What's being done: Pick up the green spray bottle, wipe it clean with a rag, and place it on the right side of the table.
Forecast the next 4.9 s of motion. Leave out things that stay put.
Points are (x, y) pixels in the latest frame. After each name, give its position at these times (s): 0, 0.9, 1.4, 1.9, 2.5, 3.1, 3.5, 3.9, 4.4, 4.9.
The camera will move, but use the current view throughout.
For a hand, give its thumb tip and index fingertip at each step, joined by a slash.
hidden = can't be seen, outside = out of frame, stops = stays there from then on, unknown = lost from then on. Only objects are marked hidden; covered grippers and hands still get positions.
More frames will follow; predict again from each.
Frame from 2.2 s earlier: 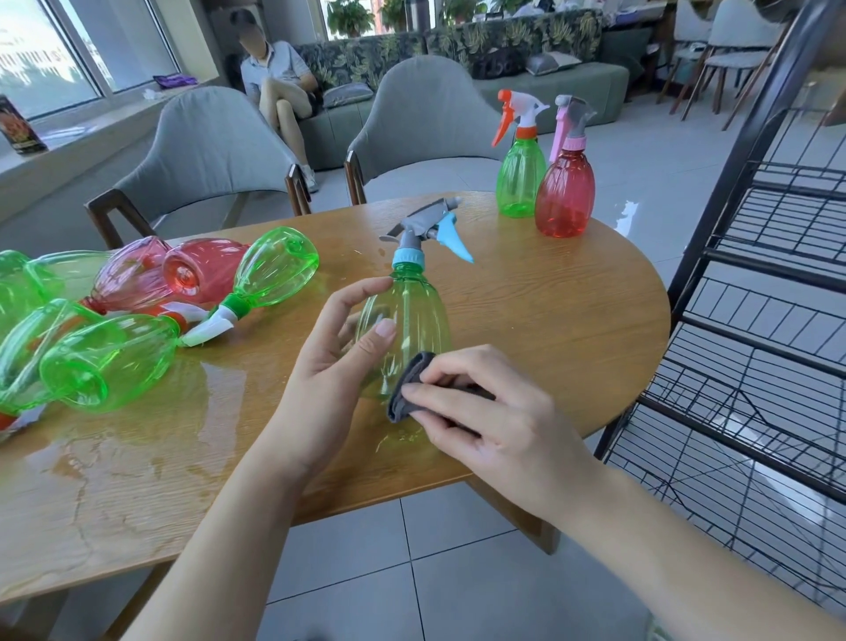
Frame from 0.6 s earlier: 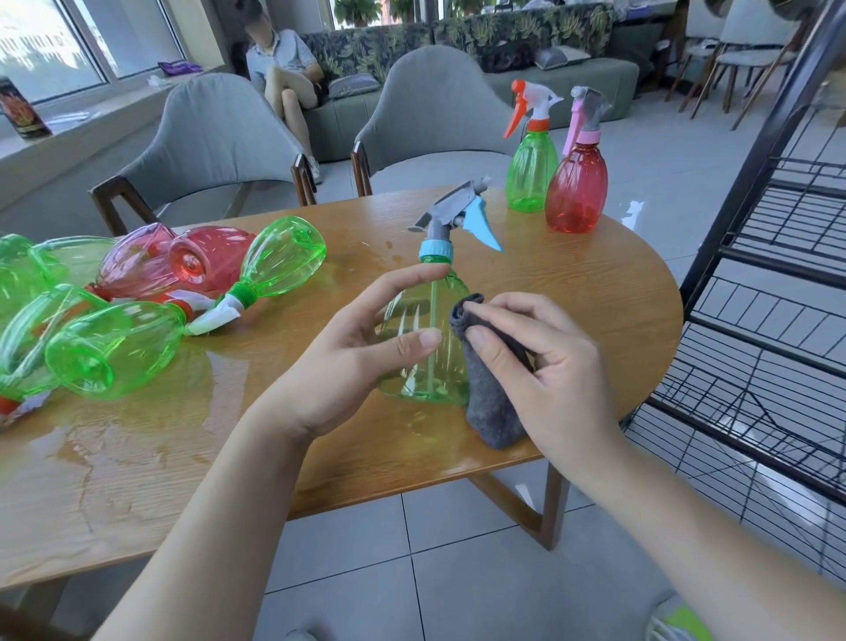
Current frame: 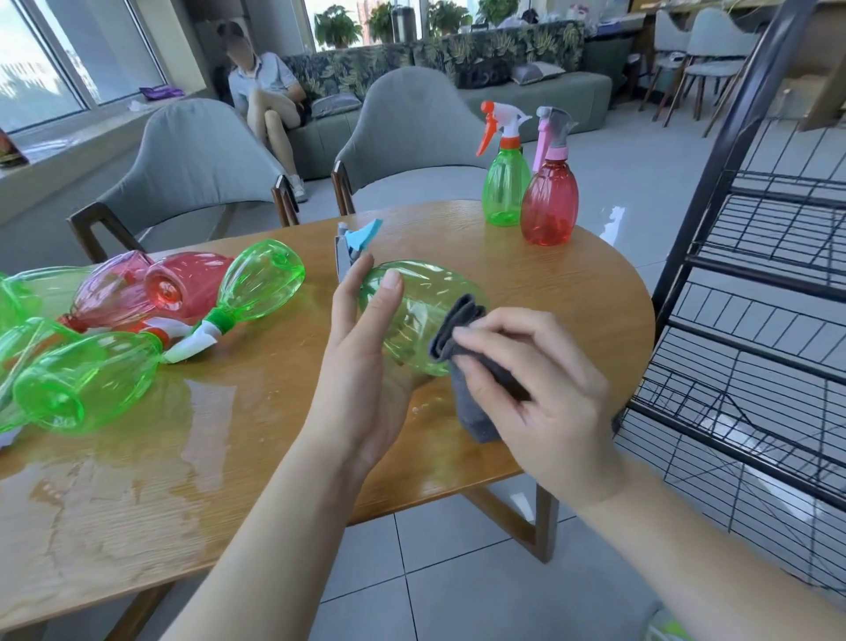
green spray bottle with grey head and blue trigger: (412, 311) (405, 315) (411, 321) (418, 322) (472, 328) (466, 325) (460, 326) (446, 322) stops
dark grey rag: (471, 377) (474, 392) (492, 373) (533, 314) (523, 311) (538, 327) (533, 334) (558, 299) (518, 306) (527, 315)
left hand: (408, 282)/(390, 249) (395, 290)/(376, 274) (423, 289)/(387, 266) (458, 372)/(396, 290) (481, 396)/(479, 292) (475, 394)/(464, 292) (474, 392)/(456, 291) (469, 390)/(439, 290) stops
right hand: (476, 347)/(473, 323) (464, 347)/(459, 334) (499, 320)/(498, 302) (548, 260)/(554, 239) (534, 238)/(533, 227) (551, 268)/(550, 257) (541, 279)/(540, 266) (587, 243)/(587, 234) (532, 255)/(520, 240) (547, 268)/(525, 274)

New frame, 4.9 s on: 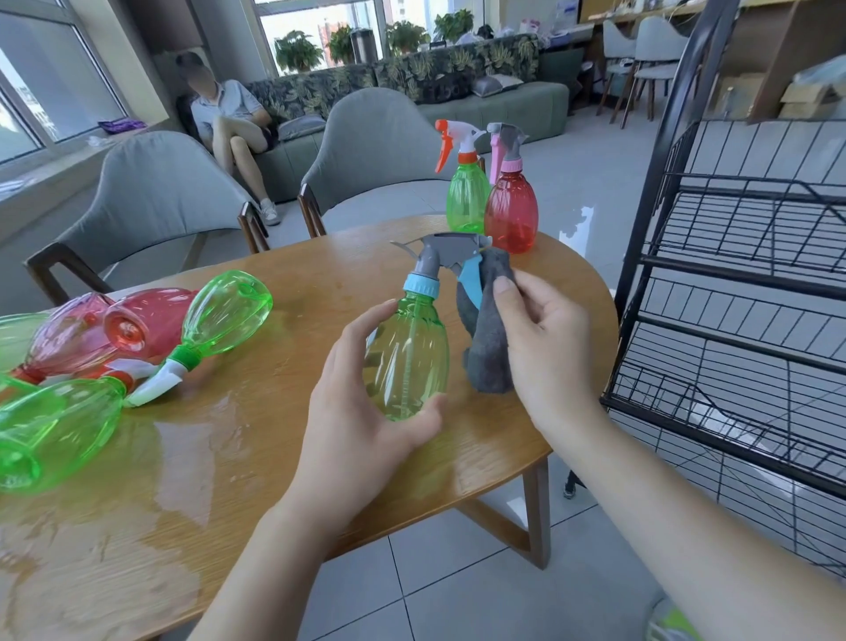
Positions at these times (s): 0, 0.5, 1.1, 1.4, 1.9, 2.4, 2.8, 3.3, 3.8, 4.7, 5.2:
green spray bottle with grey head and blue trigger: (411, 344) (400, 343) (439, 365) (445, 365) (419, 346) (431, 353) (450, 362) (444, 362) (437, 359) (428, 354) (437, 352)
dark grey rag: (488, 328) (489, 366) (545, 342) (522, 331) (521, 321) (488, 364) (472, 354) (478, 347) (478, 345) (488, 357) (465, 302)
left hand: (438, 407)/(401, 311) (433, 401)/(394, 310) (437, 442)/(447, 332) (439, 454)/(453, 338) (433, 414)/(417, 307) (443, 405)/(420, 312) (474, 416)/(414, 326) (468, 402)/(422, 317) (460, 399)/(423, 318) (464, 415)/(407, 302) (477, 417)/(417, 296)
right hand: (503, 280)/(482, 288) (498, 319)/(483, 290) (540, 284)/(515, 274) (521, 273)/(491, 258) (542, 272)/(509, 277) (489, 306)/(468, 309) (441, 290)/(448, 301) (455, 292)/(450, 289) (453, 288)/(448, 289) (463, 299)/(467, 283) (446, 293)/(445, 265)

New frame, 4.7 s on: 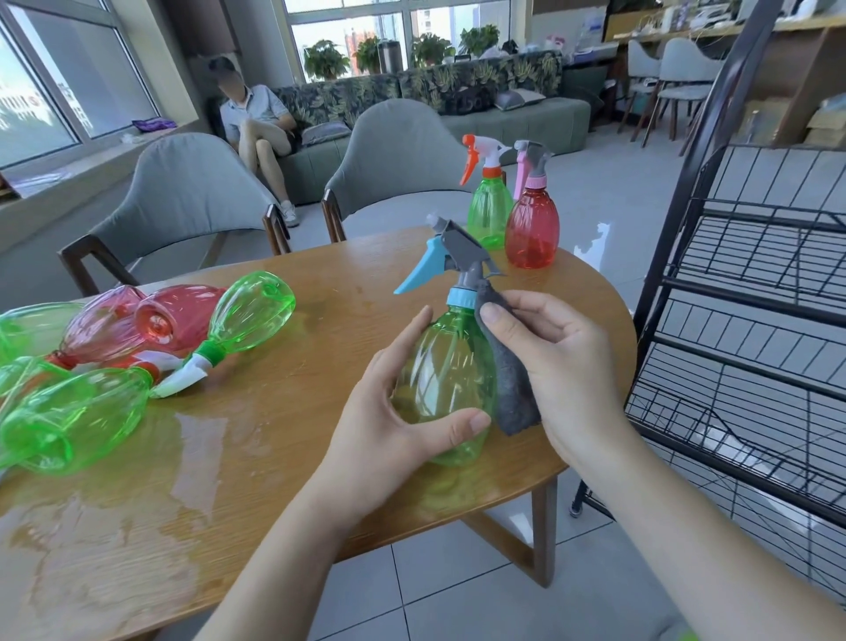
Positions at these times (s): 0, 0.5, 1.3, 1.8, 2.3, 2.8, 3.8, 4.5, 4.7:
green spray bottle with grey head and blue trigger: (451, 363) (459, 362) (465, 362) (472, 364) (478, 365) (465, 373) (468, 368) (471, 366) (496, 331)
dark grey rag: (510, 370) (491, 316) (531, 298) (511, 274) (526, 297) (466, 290) (525, 332) (546, 357) (565, 357)
left hand: (484, 425)/(433, 312) (496, 429)/(444, 307) (498, 430)/(447, 315) (501, 437)/(461, 318) (511, 444)/(468, 321) (505, 433)/(467, 322) (499, 440)/(460, 319) (498, 432)/(456, 320) (524, 381)/(477, 283)
right hand: (489, 312)/(493, 296) (472, 305)/(473, 278) (532, 250)/(534, 229) (502, 252)/(501, 231) (520, 266)/(523, 255) (459, 294)/(457, 282) (503, 288)/(499, 271) (547, 303)/(546, 294) (578, 305)/(579, 300)

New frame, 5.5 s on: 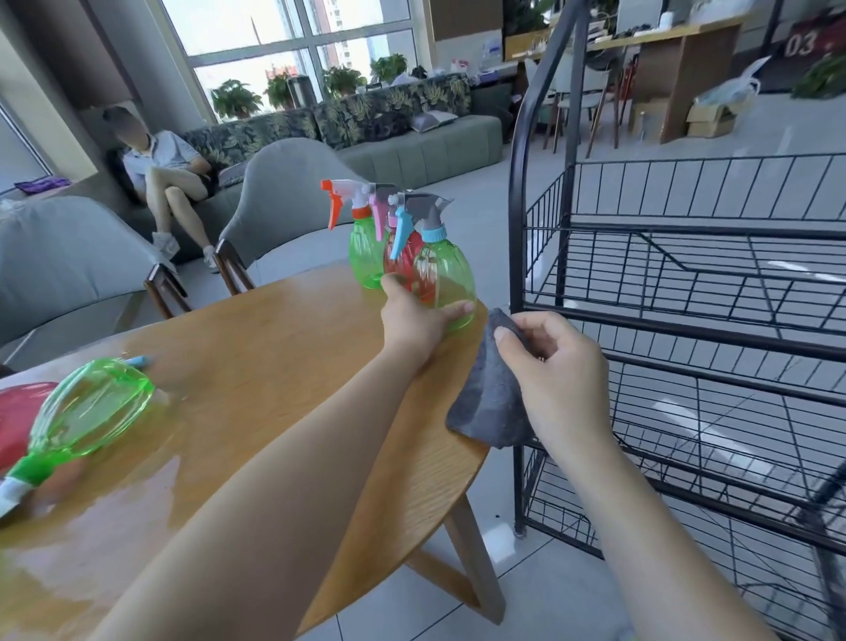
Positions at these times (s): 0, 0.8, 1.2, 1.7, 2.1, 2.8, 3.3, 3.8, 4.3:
dark grey rag: (492, 387) (260, 524) (115, 588) (154, 550) (221, 523) (244, 535) (253, 530) (302, 489) (334, 482)
green spray bottle with white head and green trigger: (82, 416) (82, 416) (70, 419) (64, 428) (79, 495) (118, 516) (126, 481) (189, 495) (186, 502)
left hand: (474, 303)/(408, 281) (126, 484)/(86, 452) (15, 504)/outside (40, 492)/(37, 494) (148, 521)/(144, 532) (54, 576)/(117, 459) (90, 550)/(87, 444) (164, 526)/(109, 469) (206, 580)/(90, 518)
right hand: (503, 332)/(503, 328) (245, 451)/(241, 447) (95, 514)/(86, 508) (140, 479)/(131, 474) (205, 454)/(199, 448) (225, 466)/(225, 460) (238, 462)/(238, 450) (294, 420)/(291, 414) (322, 412)/(318, 404)

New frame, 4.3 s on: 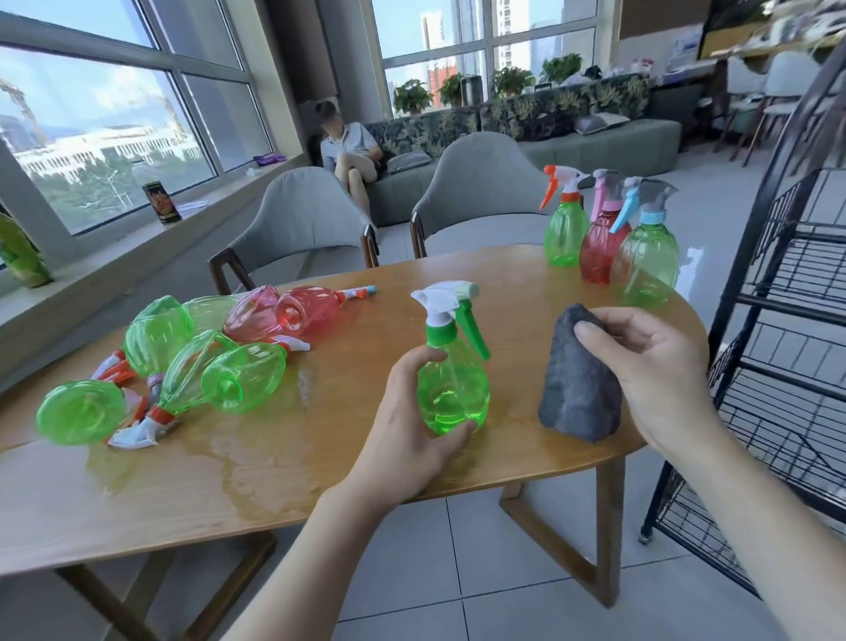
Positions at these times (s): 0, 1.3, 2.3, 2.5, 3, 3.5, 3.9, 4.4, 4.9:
dark grey rag: (580, 378) (548, 397) (514, 407) (511, 405) (556, 400) (539, 414) (507, 401) (506, 398) (535, 406)
green spray bottle with white head and green trigger: (452, 374) (499, 360) (495, 355) (497, 355) (501, 369) (494, 368) (489, 358) (481, 357) (482, 369)
left hand: (472, 422)/(443, 349) (513, 408)/(502, 322) (487, 352)/(494, 319) (488, 358)/(498, 322) (493, 373)/(499, 332) (479, 368)/(496, 335) (481, 353)/(489, 325) (469, 356)/(477, 323) (472, 369)/(490, 336)
right hand: (579, 328)/(582, 319) (529, 376)/(512, 358) (508, 413)/(502, 407) (510, 406)/(503, 401) (538, 360)/(530, 343) (515, 386)/(508, 371) (500, 402)/(493, 393) (504, 398)/(496, 387) (515, 365)/(508, 349)

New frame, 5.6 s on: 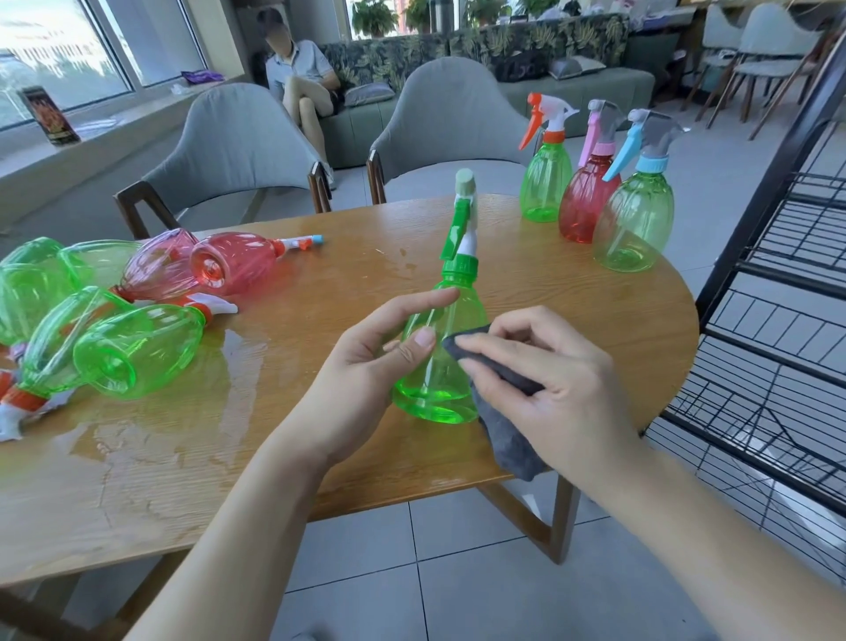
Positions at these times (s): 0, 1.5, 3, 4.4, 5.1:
dark grey rag: (506, 410) (511, 393) (510, 382) (458, 395) (504, 381)
green spray bottle with white head and green trigger: (444, 341) (444, 346) (446, 351) (423, 331) (439, 348)
left hand: (433, 332)/(453, 300) (440, 347)/(447, 302) (428, 350)/(439, 309) (415, 321)/(418, 289) (427, 348)/(437, 310)
right hand: (478, 354)/(469, 335) (494, 343)/(486, 321) (497, 319)/(486, 297) (458, 394)/(444, 379) (492, 329)/(482, 302)

